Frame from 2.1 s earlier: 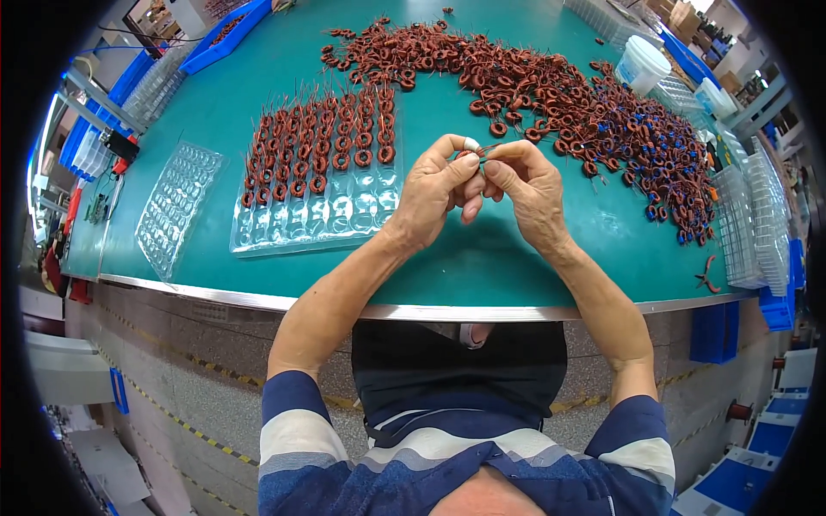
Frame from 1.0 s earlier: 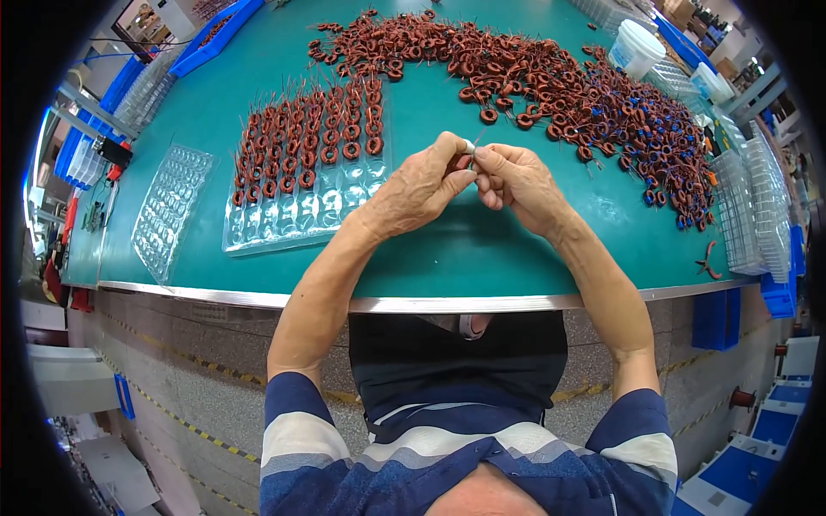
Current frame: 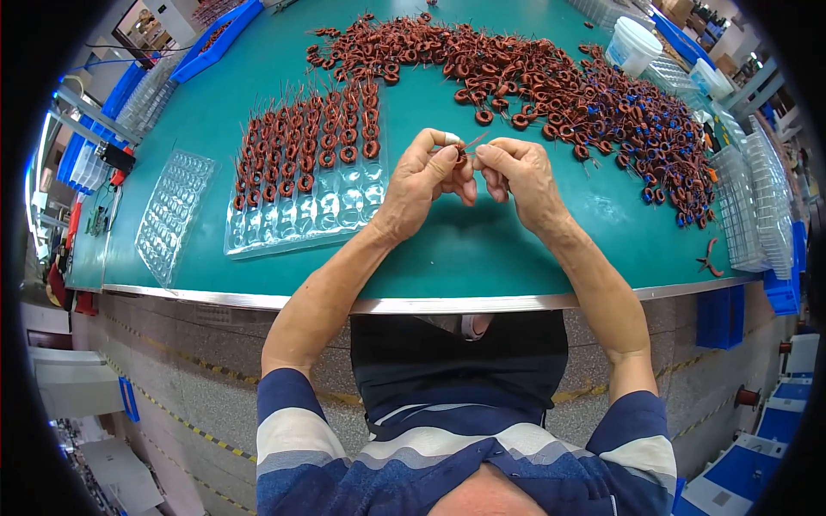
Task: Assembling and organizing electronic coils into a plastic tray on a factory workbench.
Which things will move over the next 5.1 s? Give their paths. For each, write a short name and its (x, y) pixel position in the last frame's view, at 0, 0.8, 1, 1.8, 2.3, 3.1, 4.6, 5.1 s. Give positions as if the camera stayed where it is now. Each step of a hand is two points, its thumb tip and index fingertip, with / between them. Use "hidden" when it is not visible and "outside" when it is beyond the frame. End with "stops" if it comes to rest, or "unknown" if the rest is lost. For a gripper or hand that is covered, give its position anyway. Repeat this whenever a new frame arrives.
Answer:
copper wire ring coil: (458, 155) (387, 131) (322, 171) (324, 180) stops
copper wire ring coil: (483, 117) hidden hidden (481, 99) (476, 131) (492, 144) (440, 136) (445, 143)
left hand: (450, 146)/(462, 149) (492, 190)/(492, 169) (502, 205)/(512, 182) (489, 194)/(494, 181) (476, 179)/(478, 166) (475, 165)/(465, 142) (444, 143)/(447, 131) (446, 138)/(449, 138)
right hand: (482, 148)/(479, 168) (412, 106)/(417, 116) (332, 150)/(344, 156) (491, 120)/(482, 97) (474, 128)/(475, 105) (490, 132)/(488, 112) (469, 137)/(472, 137) (473, 133)/(465, 142)

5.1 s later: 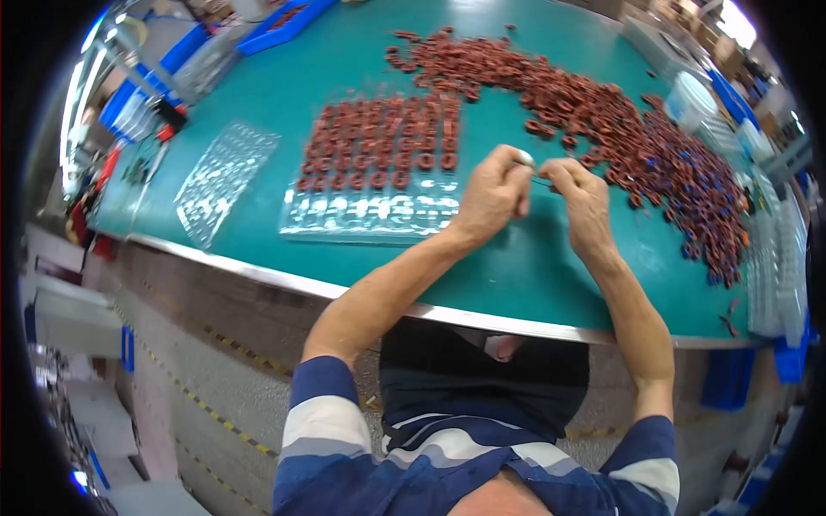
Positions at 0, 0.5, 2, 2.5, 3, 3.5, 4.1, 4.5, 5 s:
copper wire ring coil: (521, 170) (515, 163) (527, 175) (530, 179) (532, 179) (534, 178) (514, 175) (517, 177) (549, 154)
left hand: (528, 167)/(531, 167) (522, 162)/(527, 156) (534, 174)/(537, 175) (535, 183)/(530, 171) (535, 204)/(531, 187) (528, 167)/(538, 164) (523, 173)/(529, 176) (525, 171)/(531, 179) (547, 194)/(544, 177)
right hand: (553, 168)/(542, 174) (552, 165)/(544, 159) (553, 165)/(550, 178) (547, 175)/(541, 194) (549, 187)/(551, 200) (557, 173)/(555, 187) (561, 164)/(552, 165) (537, 179)/(546, 175) (575, 143)/(571, 145)

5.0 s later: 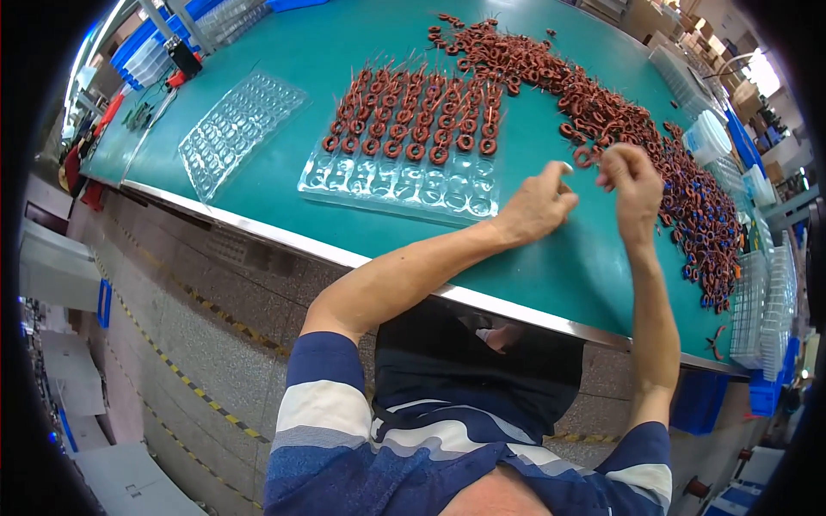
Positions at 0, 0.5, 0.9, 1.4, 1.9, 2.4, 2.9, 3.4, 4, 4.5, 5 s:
copper wire ring coil: (585, 157) (462, 160) stops
copper wire ring coil: (585, 143) (585, 145) (584, 147) (571, 176) (552, 181) (554, 179) stops
copper wire ring coil: (567, 130) (568, 135) (570, 138) (569, 151) stops
left hand: (572, 195)/(570, 178) (571, 234)/(577, 226) (574, 231)/(583, 225) (558, 192)/(567, 185) (567, 178)/(561, 184) (574, 184)/(571, 180) (572, 187)/(572, 183) (570, 182)/(569, 182) (568, 169)/(568, 178) (566, 173)/(569, 179) (572, 178)/(571, 179)
right hand: (608, 152)/(604, 153) (481, 122)/(477, 106) (582, 156)/(582, 139) (574, 187)/(572, 170) (566, 194)/(571, 167) (582, 182)/(571, 189) (586, 185)/(589, 182) (582, 183)/(584, 181) (583, 179)/(580, 173) (584, 176)/(580, 173) (590, 176)/(580, 175)

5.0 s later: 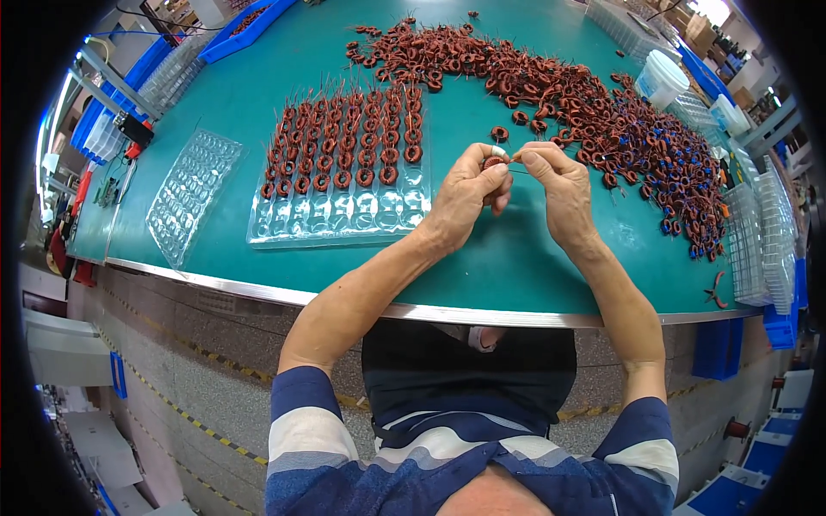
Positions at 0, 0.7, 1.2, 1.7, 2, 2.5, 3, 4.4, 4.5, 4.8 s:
copper wire ring coil: (494, 164) (492, 164) (475, 153) (485, 160) (486, 162) (487, 166) (486, 167) stops
left hand: (504, 162)/(506, 164) (501, 161)/(503, 162) (486, 150)/(492, 147) (499, 160)/(501, 152) (500, 161)/(502, 157) (506, 165)/(508, 161) (506, 166)/(506, 164) (506, 177)/(502, 172) stops
right hand: (526, 155)/(517, 156) (528, 154)/(514, 159) (541, 143)/(526, 146) (516, 159)/(501, 168) (514, 161)/(501, 169) (518, 159)/(508, 169) (516, 160)/(506, 170) (509, 167)/(503, 179) stops

